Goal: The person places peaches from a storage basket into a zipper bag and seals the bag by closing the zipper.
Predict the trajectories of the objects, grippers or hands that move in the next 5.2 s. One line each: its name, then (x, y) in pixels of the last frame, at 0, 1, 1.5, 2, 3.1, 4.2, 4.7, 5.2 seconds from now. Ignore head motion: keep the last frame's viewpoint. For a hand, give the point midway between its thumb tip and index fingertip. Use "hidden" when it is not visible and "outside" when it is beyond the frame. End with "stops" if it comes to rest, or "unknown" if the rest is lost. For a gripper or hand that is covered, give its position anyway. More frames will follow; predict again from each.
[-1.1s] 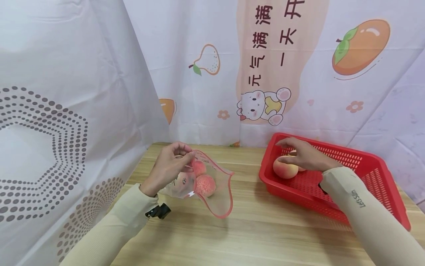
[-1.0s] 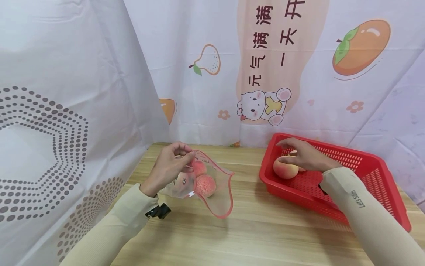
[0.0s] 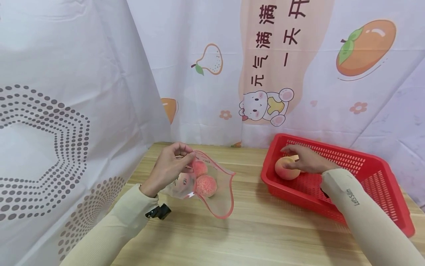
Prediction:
yellow peach with red blush: (288, 168) (287, 168) (286, 169) hidden (284, 165) (282, 161) (278, 163) (276, 164)

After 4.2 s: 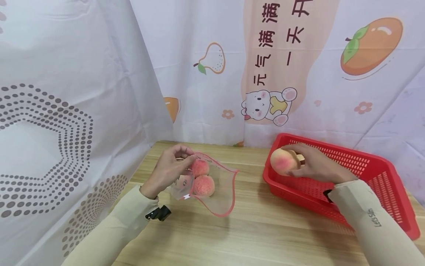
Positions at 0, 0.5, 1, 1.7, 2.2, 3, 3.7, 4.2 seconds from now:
yellow peach with red blush: (284, 161) (280, 163) (277, 164) (271, 167) (268, 168) (254, 174) (244, 180) (233, 186)
right hand: (283, 164) (280, 166) (276, 167) (271, 170) (268, 172) (255, 179) (244, 186) (233, 194)

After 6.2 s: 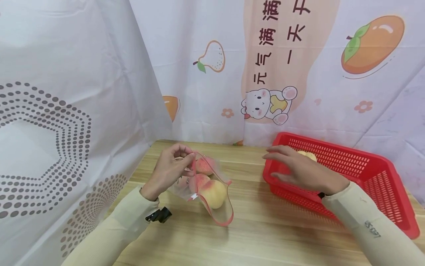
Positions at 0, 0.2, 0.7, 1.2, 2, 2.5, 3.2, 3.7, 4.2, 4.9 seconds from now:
right hand: (269, 170) (274, 167) (281, 163) (283, 163) (289, 160) (291, 158) (297, 153) (297, 150) (301, 150) (307, 155)

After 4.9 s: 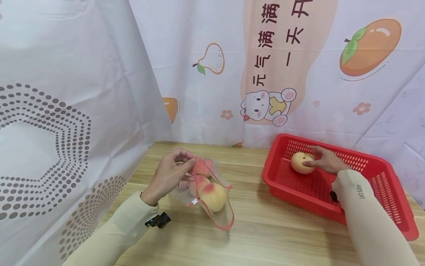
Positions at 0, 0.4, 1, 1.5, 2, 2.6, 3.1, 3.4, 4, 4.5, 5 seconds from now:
pale yellow peach: (303, 163) (303, 163) (303, 163) (303, 163) (302, 163) (297, 158) (297, 153) (297, 151) (296, 150) (294, 151) (294, 153)
right hand: (306, 156) (306, 160) (307, 162) (307, 162) (305, 161) (299, 156) (299, 152) (300, 150) (298, 149) (296, 150) (294, 152)

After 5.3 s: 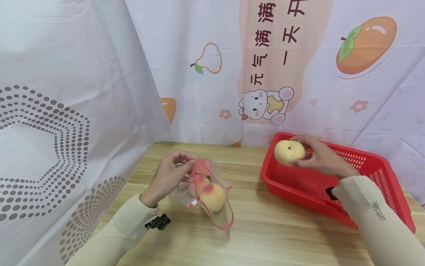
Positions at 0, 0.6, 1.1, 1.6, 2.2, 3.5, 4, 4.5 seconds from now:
pale yellow peach: (289, 153) (284, 156) (280, 161) (274, 167) (266, 176) (247, 197) (236, 204) (225, 207)
right hand: (291, 153) (287, 157) (281, 162) (275, 169) (267, 178) (249, 201) (237, 208) (226, 212)

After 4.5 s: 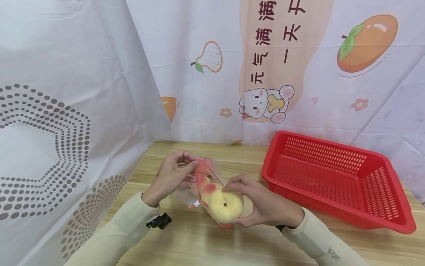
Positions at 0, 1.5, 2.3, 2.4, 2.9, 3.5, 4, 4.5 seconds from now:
clear zipper bag with pink seal: (201, 188) (204, 190) (206, 192) (205, 193) (204, 195) (204, 196) (203, 195) (194, 170)
yellow peach with red blush: (211, 194) (211, 194) (211, 194) (211, 194) (211, 194) (211, 194) (211, 194) (180, 181)
pale yellow peach: (226, 205) (215, 198) (215, 198) (215, 198) (215, 198) (215, 198) (215, 198) (206, 174)
left hand: (195, 164) (193, 163) (197, 178) (197, 182) (197, 201) (187, 232) (173, 224) (155, 170)
right hand: (227, 211) (234, 186) (239, 190) (239, 190) (240, 193) (241, 197) (239, 191) (232, 152)

